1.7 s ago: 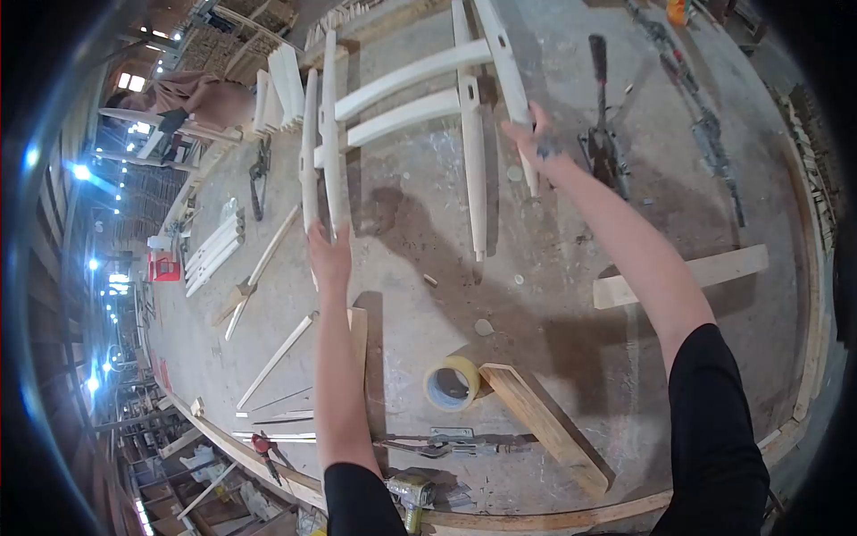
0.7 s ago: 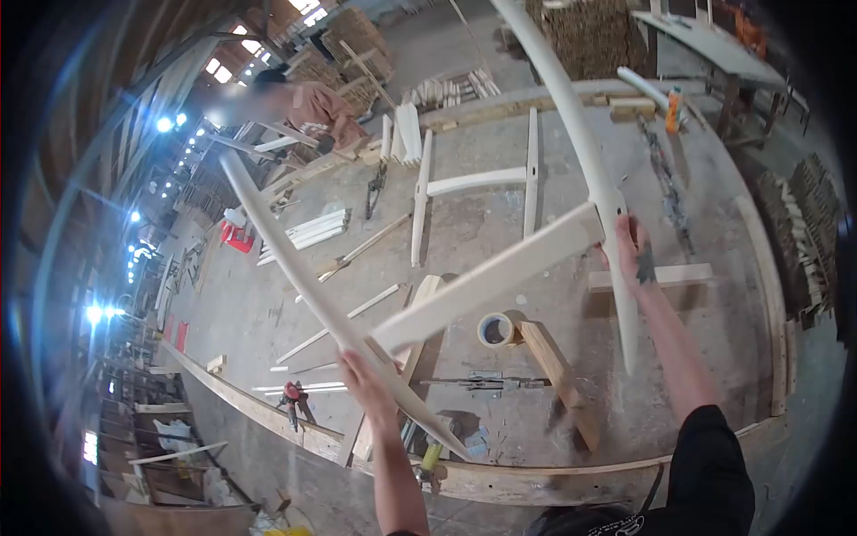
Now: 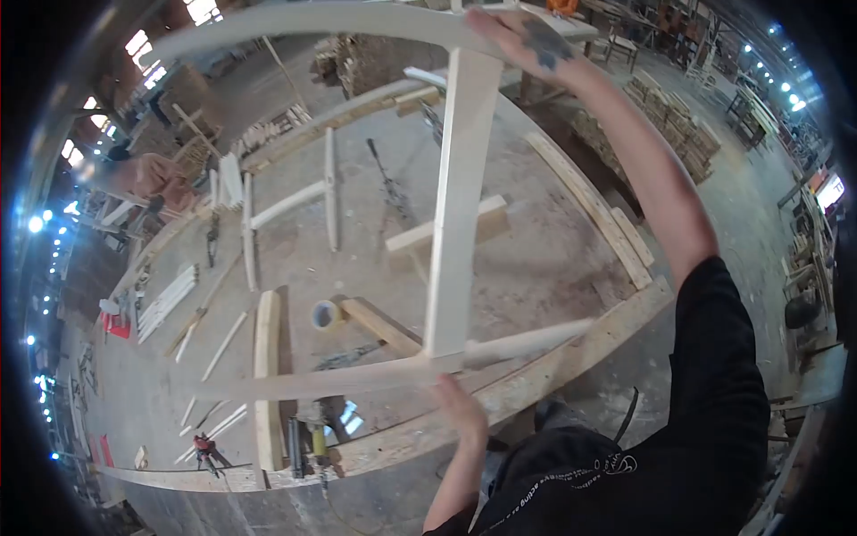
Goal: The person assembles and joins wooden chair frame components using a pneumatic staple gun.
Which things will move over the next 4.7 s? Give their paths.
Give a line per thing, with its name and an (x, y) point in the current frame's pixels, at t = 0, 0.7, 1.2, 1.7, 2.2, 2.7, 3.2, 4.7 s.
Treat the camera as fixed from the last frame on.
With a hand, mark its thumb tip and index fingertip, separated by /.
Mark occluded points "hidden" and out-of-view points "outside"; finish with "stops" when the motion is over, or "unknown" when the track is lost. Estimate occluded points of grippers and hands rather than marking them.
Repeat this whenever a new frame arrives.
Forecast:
white H-shaped wooden chair frame: (458, 201) (543, 262) (532, 259) (525, 252) (531, 268) (537, 267) (525, 266) (527, 272)
left hand: (435, 377)/(432, 363) (578, 340)/(595, 345) (566, 307)/(584, 315) (545, 258)/(517, 254) (539, 268)/(515, 262) (542, 269)/(516, 263) (544, 273)/(517, 267) (505, 218)/(502, 218)
right hand: (464, 27)/(473, 34) (495, 202)/(510, 211) (568, 237)/(566, 235) (599, 316)/(600, 314) (602, 313)/(603, 310) (604, 312)/(603, 300) (600, 311)/(596, 299) (597, 311)/(594, 302)

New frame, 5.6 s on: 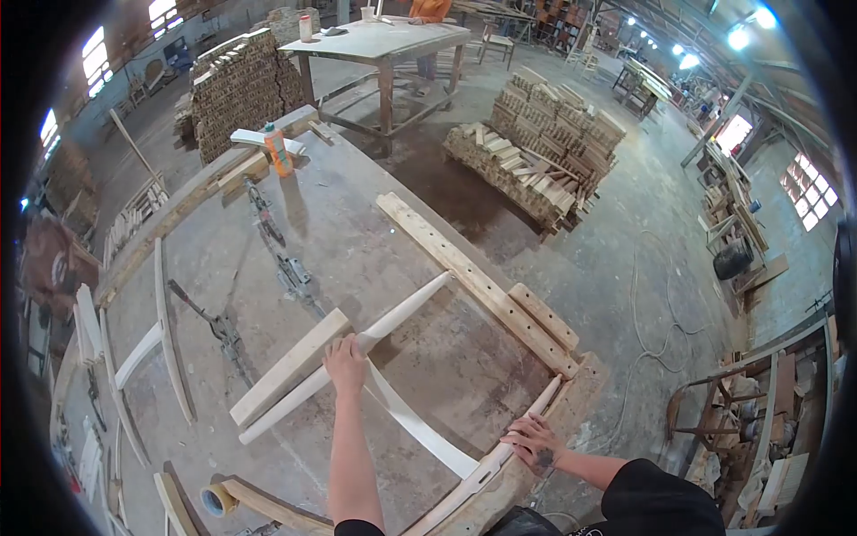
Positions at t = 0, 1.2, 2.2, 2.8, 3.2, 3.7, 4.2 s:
white H-shaped wooden chair frame: (412, 426) (414, 412) (417, 410) (420, 410) (419, 412) (425, 403) (435, 399)
brown wooden support block: (279, 509) (279, 509) (298, 502) (302, 496) stops
thick pale wooden beam: (174, 507) (174, 507) (174, 507) (174, 507) (174, 507) (174, 507) outside
left hand: (356, 342)/(353, 336) (388, 447)/(362, 435) (314, 510)/(288, 506) (325, 512)/(297, 512) outside outside outside
right hand: (517, 449)/(505, 440) (511, 448)/(500, 438) (511, 447)/(500, 438) (510, 448)/(500, 439) (512, 447)/(501, 438) (509, 447)/(500, 437) (496, 436)/(492, 431)

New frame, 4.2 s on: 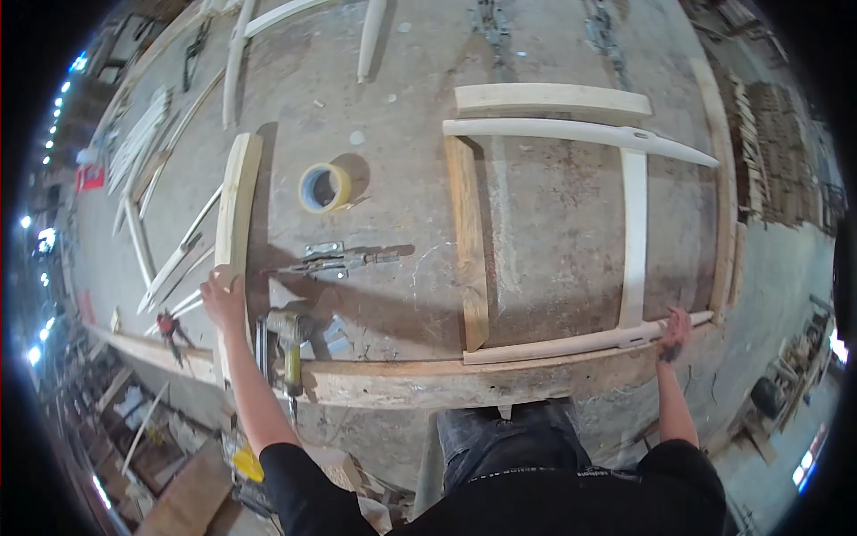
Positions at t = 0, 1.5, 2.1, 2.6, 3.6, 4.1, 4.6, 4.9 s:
thick pale wooden beam: (233, 241) (424, 208) stops
metal toggle clamp: (335, 260) (335, 260) (308, 270) (351, 256) stops
left hand: (243, 279)/(212, 272) (312, 228)/(288, 240) (229, 266)/(232, 265) (329, 243)/(335, 267) (361, 235)/(357, 247) stops
right hand: (671, 315)/(669, 309) (631, 247)/(637, 221) (633, 248)/(638, 224) (495, 307)/(494, 278) (612, 3)/(611, 3) outside/(612, 0) outside/(632, 14) (645, 5)/(637, 24)

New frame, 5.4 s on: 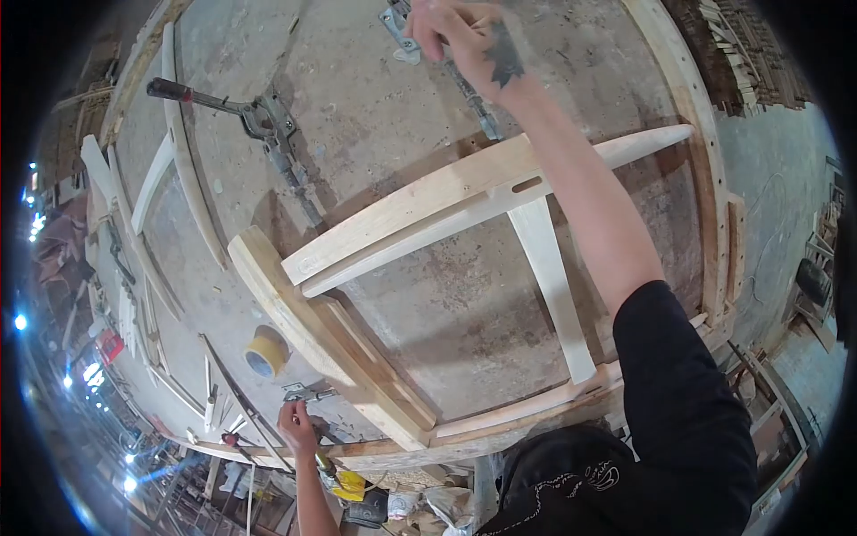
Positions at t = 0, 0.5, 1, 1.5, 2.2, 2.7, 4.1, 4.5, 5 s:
yellow pneumatic staple gun: hidden hidden hidden hidden (306, 458) (303, 451) (579, 394) (572, 392) (535, 349)
left hand: (301, 402)/(302, 407) (123, 107)/(145, 100) (221, 111)/(244, 147) (278, 273)/(236, 251) (308, 473)/(300, 472) (314, 455)/(294, 450) (580, 408)/(574, 403) (570, 408)/(565, 401) (524, 372)/(528, 349)
right hand: (420, 6)/(434, 46) (377, 191)/(379, 136) unknown

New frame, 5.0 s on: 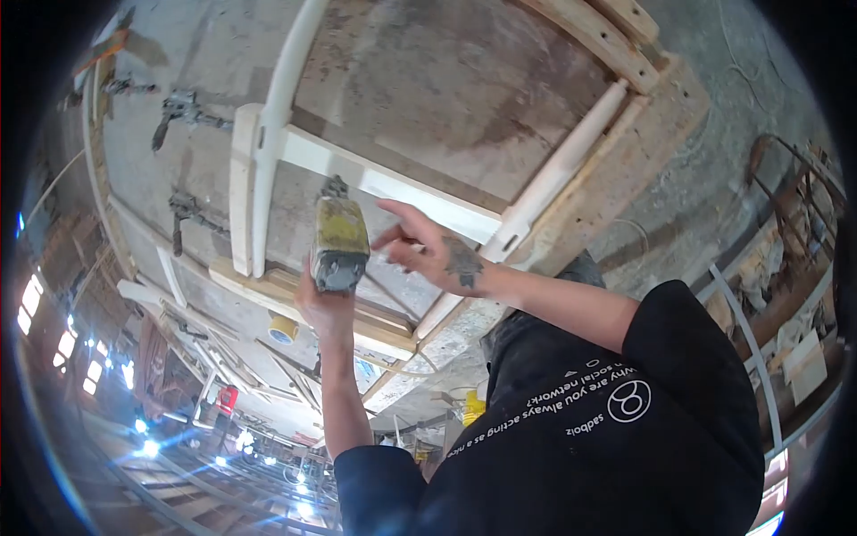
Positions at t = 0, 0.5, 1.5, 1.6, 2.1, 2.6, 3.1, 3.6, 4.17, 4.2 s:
thick pale wooden beam: (301, 311) (301, 311) (301, 311) (301, 311) (301, 311) (302, 312) (307, 330) (291, 364) (307, 372) (307, 372)
thin brown wooden strip: (311, 374) (311, 374) (311, 374) (311, 374) (311, 374) (311, 374) (311, 374) (303, 398) (320, 306) (323, 303)
yellow pneumatic staple gun: (339, 241) (291, 184) (292, 315) (304, 362) (351, 395) stops
left hand: (350, 263)/(323, 245) (298, 208)/(268, 193) (309, 331)/(290, 331) (324, 372)/(315, 377) (360, 394)/(346, 395) (313, 384)/(305, 384) (304, 408)/(309, 405) (324, 420)/(325, 418) (331, 350)/(327, 345) (331, 347)/(327, 342)
right hand: (386, 251)/(383, 206) (279, 219)/(307, 149) (309, 271)/(305, 214) (320, 273)/(316, 227) (357, 347)/(347, 320) (355, 352)/(341, 341) (354, 369)/(346, 352) (327, 395)/(315, 382) (325, 356)/(309, 352) (331, 355)/(315, 351)

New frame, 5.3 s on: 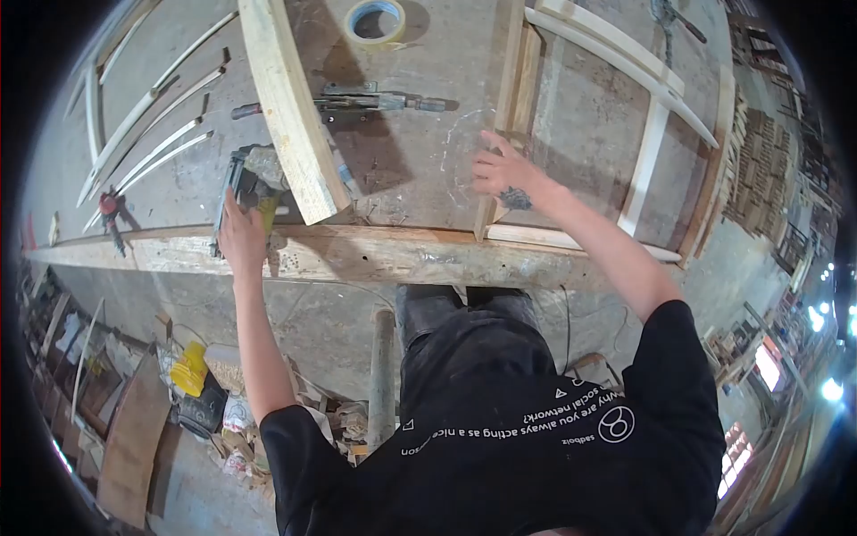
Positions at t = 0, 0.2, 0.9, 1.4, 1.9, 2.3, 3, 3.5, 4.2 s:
thin brown wooden strip: (505, 107) (504, 107) (503, 122) (502, 129) (519, 85) (518, 60) stops
yellow pneumatic staple gun: (254, 192) (254, 190) (397, 275) (440, 253) (424, 123) (466, 24) (427, 115) (427, 190) (462, 190)
left hand: (253, 209)/(232, 190) (268, 201)/(244, 181) (362, 266)/(380, 288) (422, 227)/(435, 247) (390, 106)/(427, 120) outside/(475, 14) (429, 127)/(421, 125) (437, 221)/(412, 181) (501, 253)/(486, 237)
right hand: (492, 187)/(476, 187) (494, 188)/(485, 191) (489, 189)/(489, 195) (482, 189)/(479, 195) (503, 128)/(502, 104) (498, 89)/(543, 63) (582, 86)/(602, 76) (720, 53)/(690, 48) unknown

